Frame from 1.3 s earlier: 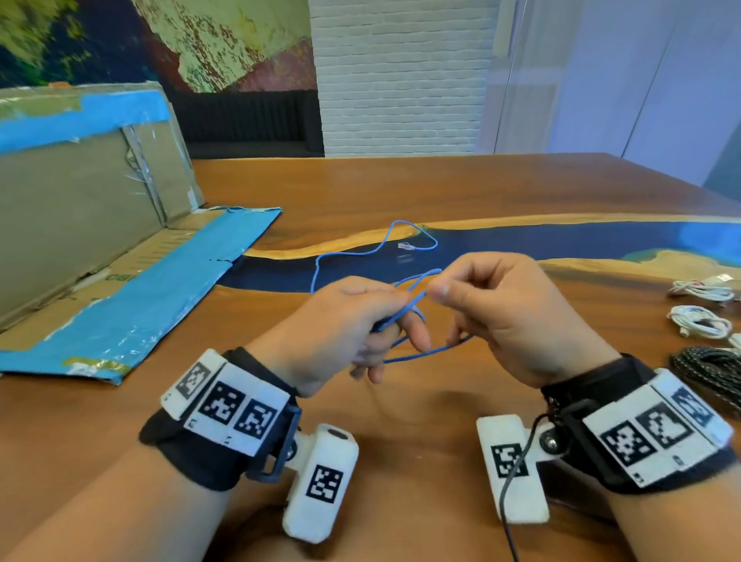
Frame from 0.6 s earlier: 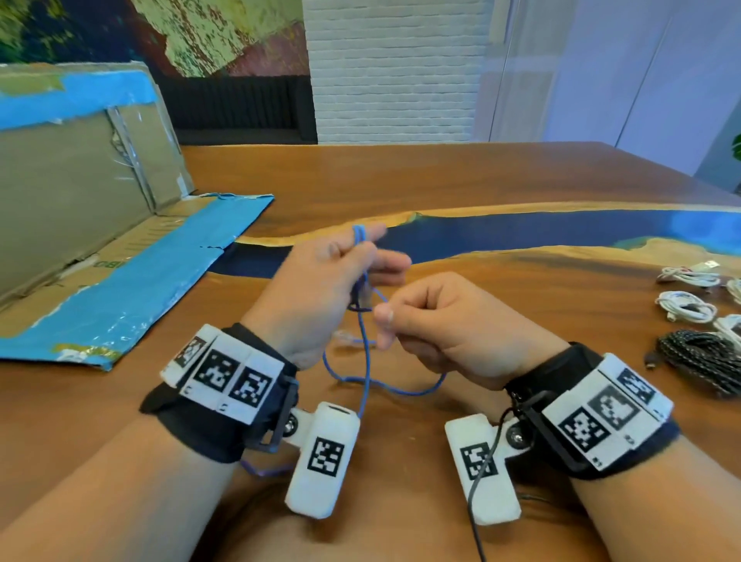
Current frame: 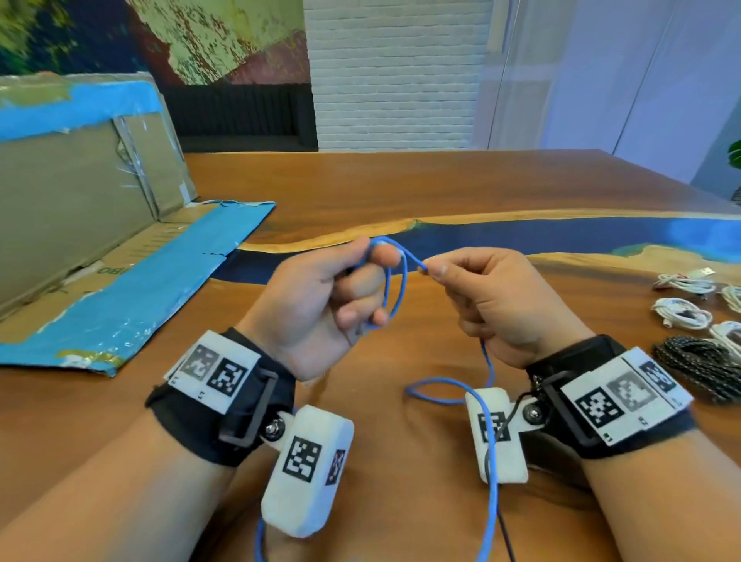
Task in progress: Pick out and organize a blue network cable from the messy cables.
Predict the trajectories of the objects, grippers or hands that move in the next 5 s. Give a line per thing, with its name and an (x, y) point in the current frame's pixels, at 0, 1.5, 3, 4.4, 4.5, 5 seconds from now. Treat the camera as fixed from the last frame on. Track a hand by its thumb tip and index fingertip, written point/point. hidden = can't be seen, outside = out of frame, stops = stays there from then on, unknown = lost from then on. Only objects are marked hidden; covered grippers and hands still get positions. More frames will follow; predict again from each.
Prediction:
blue network cable: (401, 272) (384, 265) (352, 270) (363, 295) (379, 297) (416, 315)
left hand: (371, 243)/(400, 264) (356, 223)/(404, 226) (336, 228)/(365, 222) (364, 255)/(387, 266) (387, 278)/(405, 309) (402, 252)/(411, 320)
right hand: (431, 267)/(425, 277) (404, 290)/(379, 273) (374, 337)/(352, 346) (390, 301)/(381, 335) (410, 295)/(411, 323) (415, 278)/(405, 271)

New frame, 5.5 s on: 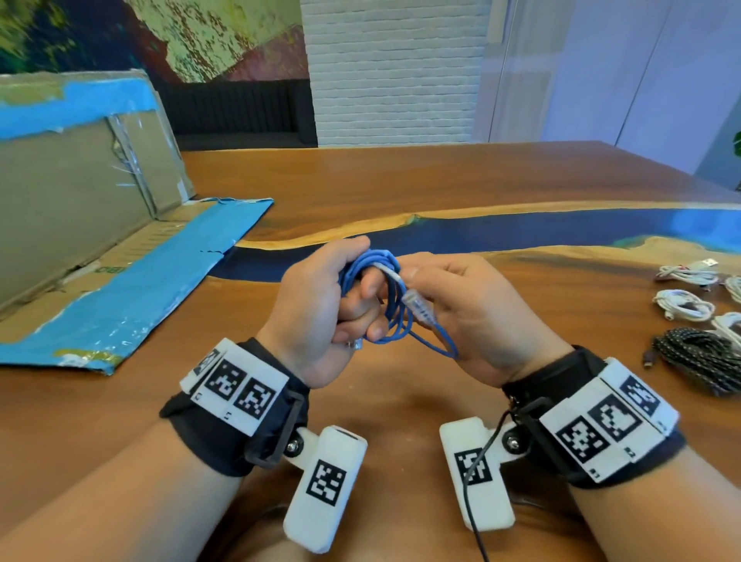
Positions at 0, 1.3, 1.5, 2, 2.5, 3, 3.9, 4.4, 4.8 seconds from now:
blue network cable: (395, 295) (404, 298) (395, 289) (380, 276) (391, 270) (390, 263) (397, 263) (361, 238) (378, 222)
left hand: (365, 238)/(369, 294) (397, 240)/(390, 292) (384, 236)/(380, 281) (350, 210)/(352, 262) (346, 201)/(364, 259) (378, 244)/(383, 255) (392, 261)/(410, 245) (354, 234)/(365, 215) (348, 218)/(371, 201)
right hand: (403, 275)/(375, 294) (409, 255)/(415, 259) (413, 234)/(419, 234) (428, 255)/(422, 247) (405, 262)/(391, 258) (407, 263)/(430, 235) (410, 277)/(418, 247) (429, 261)/(419, 260) (420, 255)/(413, 260)

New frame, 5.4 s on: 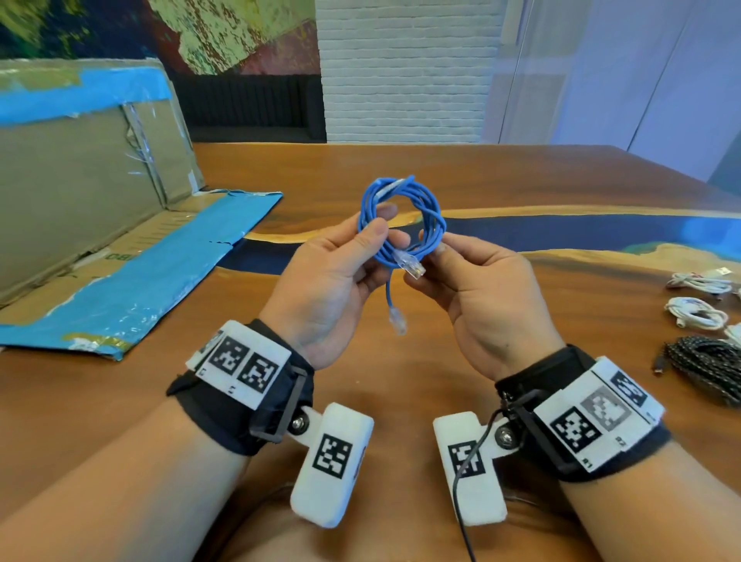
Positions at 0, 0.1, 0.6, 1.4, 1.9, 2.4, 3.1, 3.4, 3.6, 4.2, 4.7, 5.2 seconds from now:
blue network cable: (401, 224) (401, 224) (397, 242) (406, 248) (390, 237) (387, 213) (402, 231) (408, 246) (414, 250) (418, 261) (436, 254) (425, 264)
left hand: (379, 224)/(398, 211) (379, 228)/(397, 217) (383, 243)/(393, 242) (391, 249)/(398, 249) (379, 240)/(383, 239) (379, 227)/(381, 221) (391, 238)/(374, 223) (396, 247)/(382, 234) (391, 241)/(385, 240) (401, 248)/(392, 246) (436, 300)/(422, 244) (403, 236)/(414, 259)
right hand: (431, 244)/(414, 236) (433, 245)/(415, 235) (421, 261)/(419, 241) (415, 263)/(424, 245) (439, 252)/(428, 239) (430, 239)/(426, 239) (429, 253)/(424, 232) (428, 253)/(411, 246) (419, 266)/(404, 245) (414, 261)/(400, 259) (437, 245)/(414, 247) (424, 257)/(405, 258)

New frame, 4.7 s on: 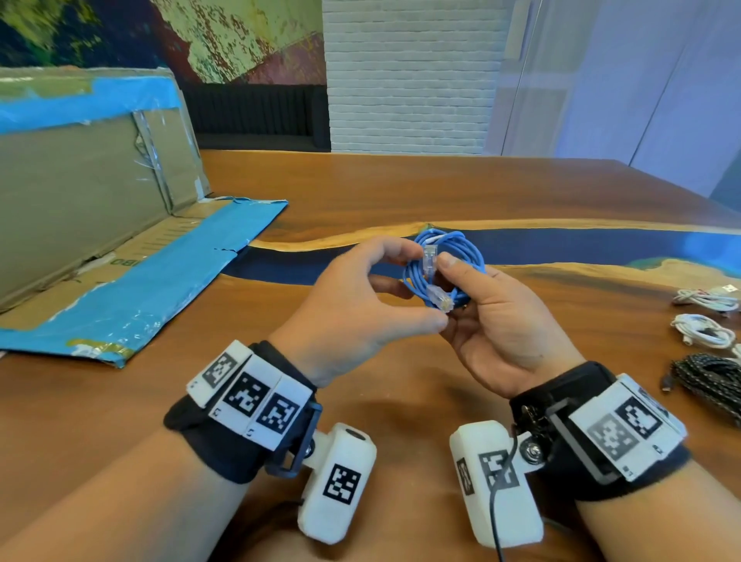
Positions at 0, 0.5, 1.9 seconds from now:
blue network cable: (443, 268) (432, 277) (419, 269)
left hand: (443, 314)/(429, 257) (411, 250)/(421, 272) (397, 257)/(388, 259)
right hand: (444, 259)/(420, 260) (431, 270)/(411, 271) (442, 273)/(433, 253)

